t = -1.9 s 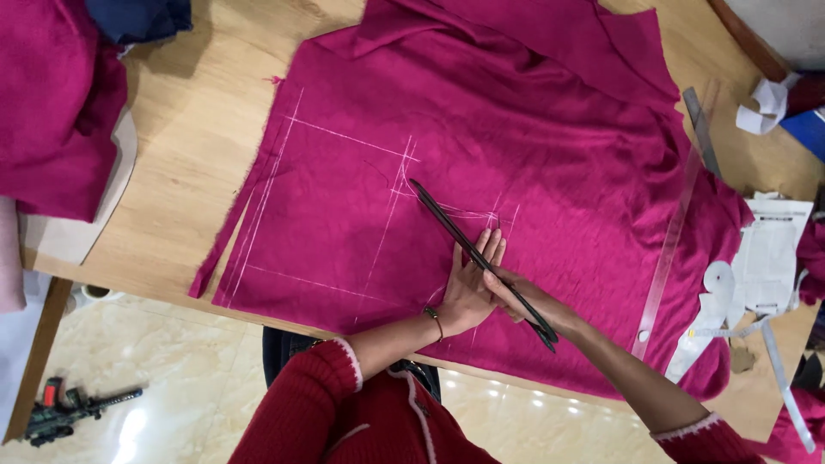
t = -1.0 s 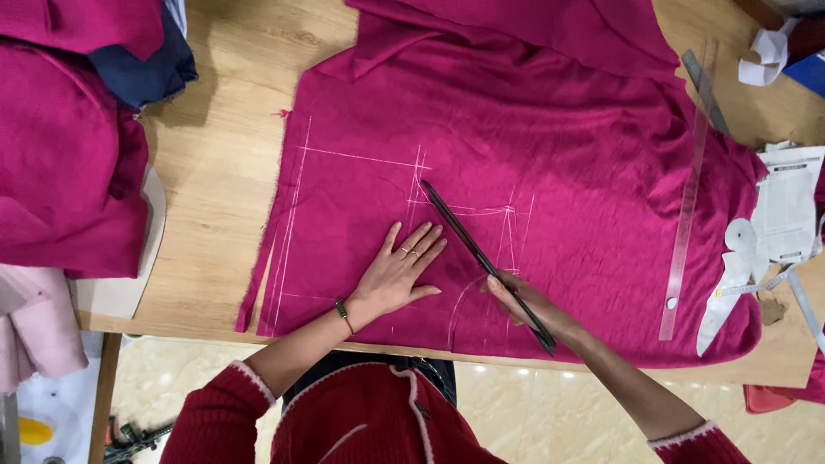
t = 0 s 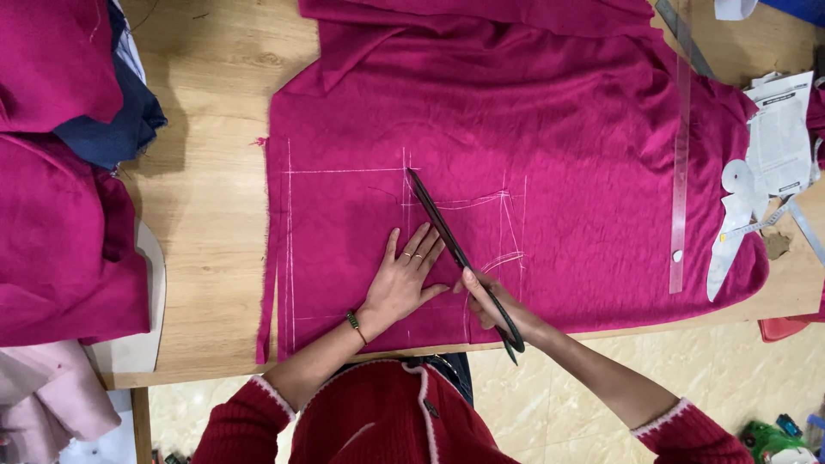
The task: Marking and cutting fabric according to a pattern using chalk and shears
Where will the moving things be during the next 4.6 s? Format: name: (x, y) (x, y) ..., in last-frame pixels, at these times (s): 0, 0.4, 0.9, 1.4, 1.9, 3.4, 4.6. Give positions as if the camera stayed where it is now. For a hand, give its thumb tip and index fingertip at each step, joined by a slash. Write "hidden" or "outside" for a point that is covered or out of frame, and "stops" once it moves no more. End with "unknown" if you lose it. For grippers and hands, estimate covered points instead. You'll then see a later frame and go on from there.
black tailor's shears: (464, 264) (449, 261) (439, 260) (434, 258) (435, 257) (488, 149) (440, 148)
left hand: (448, 290)/(445, 241) (448, 286)/(442, 246) (437, 281)/(446, 240) (446, 292)/(445, 238) (441, 292)/(444, 242) (448, 228)/(417, 183) (445, 227)/(415, 183)
right hand: (464, 271)/(459, 286) (446, 264)/(440, 288) (440, 258)/(423, 292) (433, 255)/(427, 295) (436, 252)/(435, 293) (494, 155)/(486, 163) (445, 161)/(452, 166)

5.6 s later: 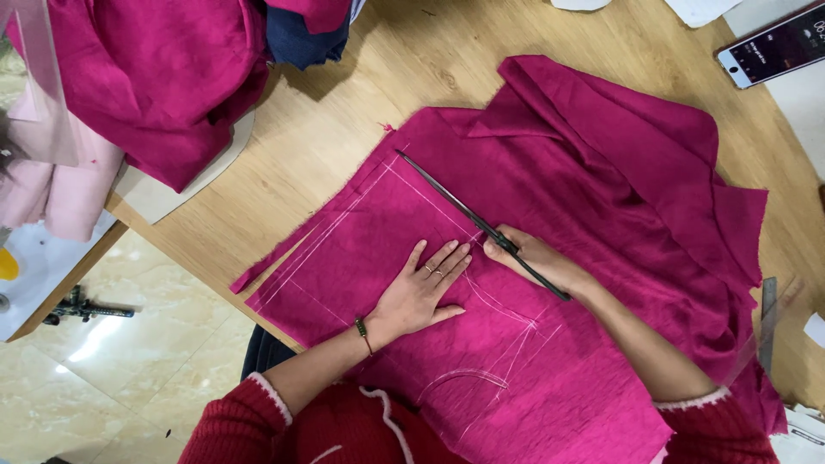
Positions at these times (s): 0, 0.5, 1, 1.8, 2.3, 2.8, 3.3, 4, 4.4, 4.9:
black tailor's shears: (490, 232) (485, 227) (483, 225) (493, 458) outside outside outside stops
left hand: (462, 311)/(470, 257) (461, 311)/(469, 257) (462, 310)/(469, 257) (460, 342)/(476, 295) outside outside outside outside outside outside
right hand: (481, 242)/(490, 253) (474, 233)/(489, 247) (475, 233)/(486, 247) outside/(467, 463) outside outside outside outside outside outside

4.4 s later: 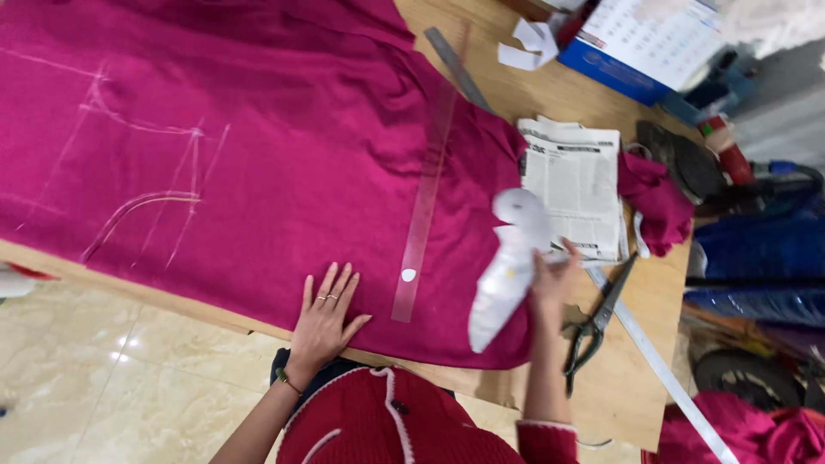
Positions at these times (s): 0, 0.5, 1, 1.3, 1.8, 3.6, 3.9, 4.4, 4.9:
large magenta fabric: (284, 161) (284, 161) (284, 161) (284, 161) (284, 161) (390, 127) (400, 180) stops
chalk-marked magenta bodice piece: hidden hidden hidden hidden hidden (43, 156) (43, 156) (49, 139) (93, 82)
white French curve ruler: (511, 264) (585, 263) (593, 267) stops
white measuring tape: (552, 258) (624, 274) (615, 267) stops
long clear ruler with red markings: (432, 174) (432, 174) (445, 178) (552, 211) (557, 179) hidden (577, 203) stops
left hand: (371, 317)/(360, 276) (371, 318)/(356, 275) (373, 315)/(359, 273) (379, 316)/(363, 272) (352, 317)/(336, 277) outside outside (19, 149)/(4, 98) (64, 83)/(50, 35)
right hand: (538, 251)/(569, 239) (567, 246)/(593, 242) (435, 217)/(451, 188) (539, 222)/(560, 205) (515, 220)/(533, 211) (501, 93)/(493, 52) (460, 206)/(480, 205) (92, 163)/(115, 126) (125, 89)/(148, 57)

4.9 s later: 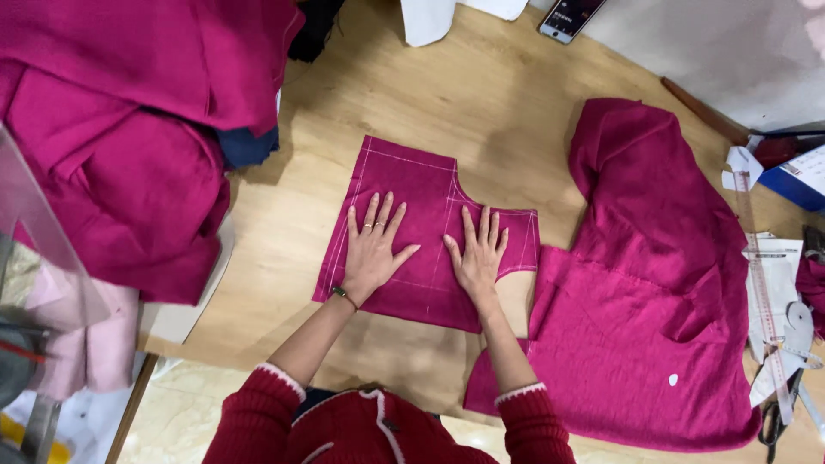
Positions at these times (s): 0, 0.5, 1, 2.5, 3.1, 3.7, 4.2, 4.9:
black tailor's shears: (777, 412) (777, 412) (777, 412) (777, 412) (777, 412) (777, 412) (795, 407) (802, 420)
large magenta fabric: (651, 290) (651, 290) (651, 290) (651, 290) (651, 290) (661, 323) (673, 330) (665, 326)
chalk-marked magenta bodice piece: (423, 235) (450, 165) (461, 137) (467, 179) stops
magenta fabric scrap strips: hidden hidden hidden hidden hidden (635, 295) (491, 307) (505, 288)
left hand: (419, 246)/(406, 204) (452, 164)/(440, 125) (462, 135)/(452, 95) (483, 304)/(482, 268) (615, 332)/(627, 305) (642, 298)/(643, 299) (437, 315)/(437, 324) (504, 311)/(504, 298)
right hand: (445, 237)/(464, 208) (476, 158)/(493, 133) (488, 125)/(504, 103) (608, 416)/(638, 412) (742, 418)/(765, 422) (748, 388)/(774, 397) (774, 407)/(794, 405) (781, 463)/(810, 458)

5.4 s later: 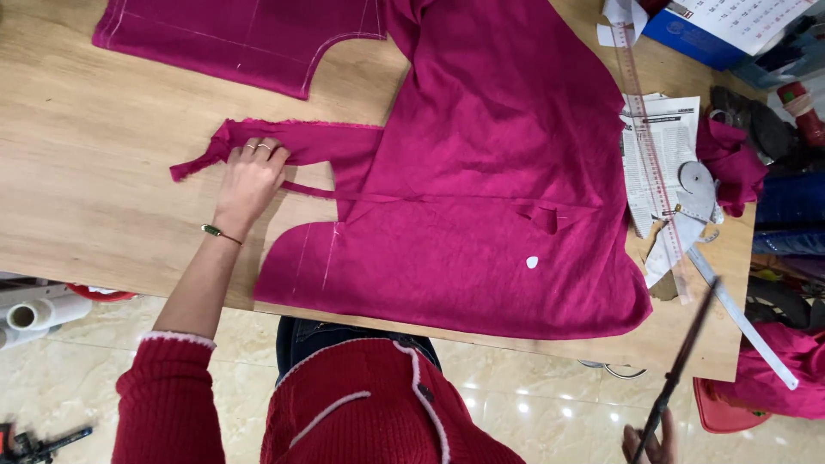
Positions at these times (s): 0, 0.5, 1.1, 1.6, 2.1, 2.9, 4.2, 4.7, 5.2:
black tailor's shears: (672, 380) (364, 256) (325, 218) (381, 239) (480, 305) (487, 258) (434, 242) (344, 255) (239, 270)
large magenta fabric: (490, 180) (490, 180) (490, 180) (490, 180) (490, 180) (496, 180) (484, 121) stops
magenta fabric scrap strips: (273, 139) (257, 139) (249, 140) (150, 147) (188, 180) (185, 247) (31, 251) (203, 192) outside
left hand: (284, 168)/(281, 152) (285, 161)/(278, 153) (283, 158)/(278, 158) (138, 168)/(133, 161) (237, 221)/(210, 193) (159, 253)/(156, 254) (17, 254)/(17, 252) (225, 216)/(194, 192) outside
right hand: (629, 427)/(655, 417) (404, 254)/(363, 268) (338, 205)/(312, 237) (415, 242)/(384, 279) (510, 318)/(474, 336) (516, 261)/(476, 282) (466, 236)/(446, 256) (379, 248)/(373, 271) (280, 260)/(280, 284)

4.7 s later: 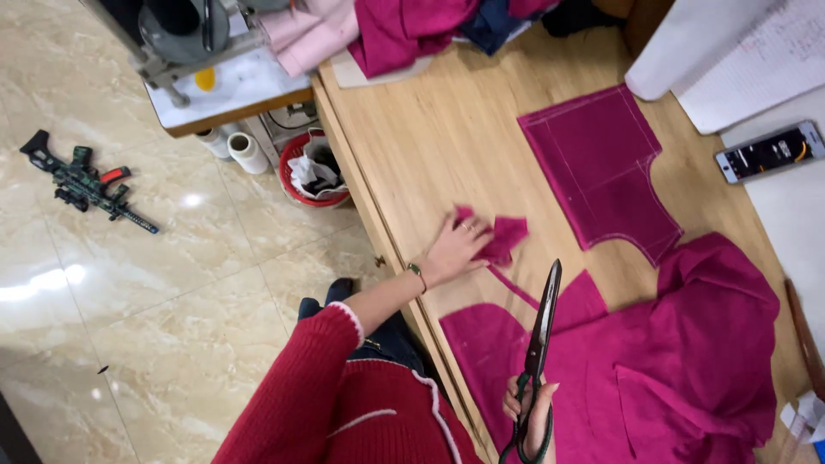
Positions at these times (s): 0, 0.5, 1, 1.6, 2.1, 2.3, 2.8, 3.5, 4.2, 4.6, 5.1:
black tailor's shears: (534, 361) (481, 304) (482, 314) (477, 299) (549, 391) outside outside outside outside stops
large magenta fabric: (651, 380) (651, 380) (651, 380) (651, 380) (651, 380) (651, 380) (651, 380) (651, 380) (651, 380) (651, 380) (602, 406)
magenta fabric scrap strips: (496, 236) (304, 148) (297, 129) (303, 127) hidden hidden hidden hidden hidden hidden hidden
left hand: (488, 258)/(489, 229) (275, 164)/(280, 152) (301, 128)/(299, 124) (313, 151)/(308, 146) (445, 256)/(451, 229) (476, 280)/(482, 252) (489, 291)/(494, 269) (490, 288)/(492, 269) (485, 280)/(495, 265) (612, 422)/(625, 403) (640, 429)/(642, 415)
right hand: (557, 382)/(522, 385) (500, 321)/(469, 328) (497, 341)/(458, 353) (495, 323)/(458, 334) (558, 419)/(531, 408) outside outside outside outside outside outside

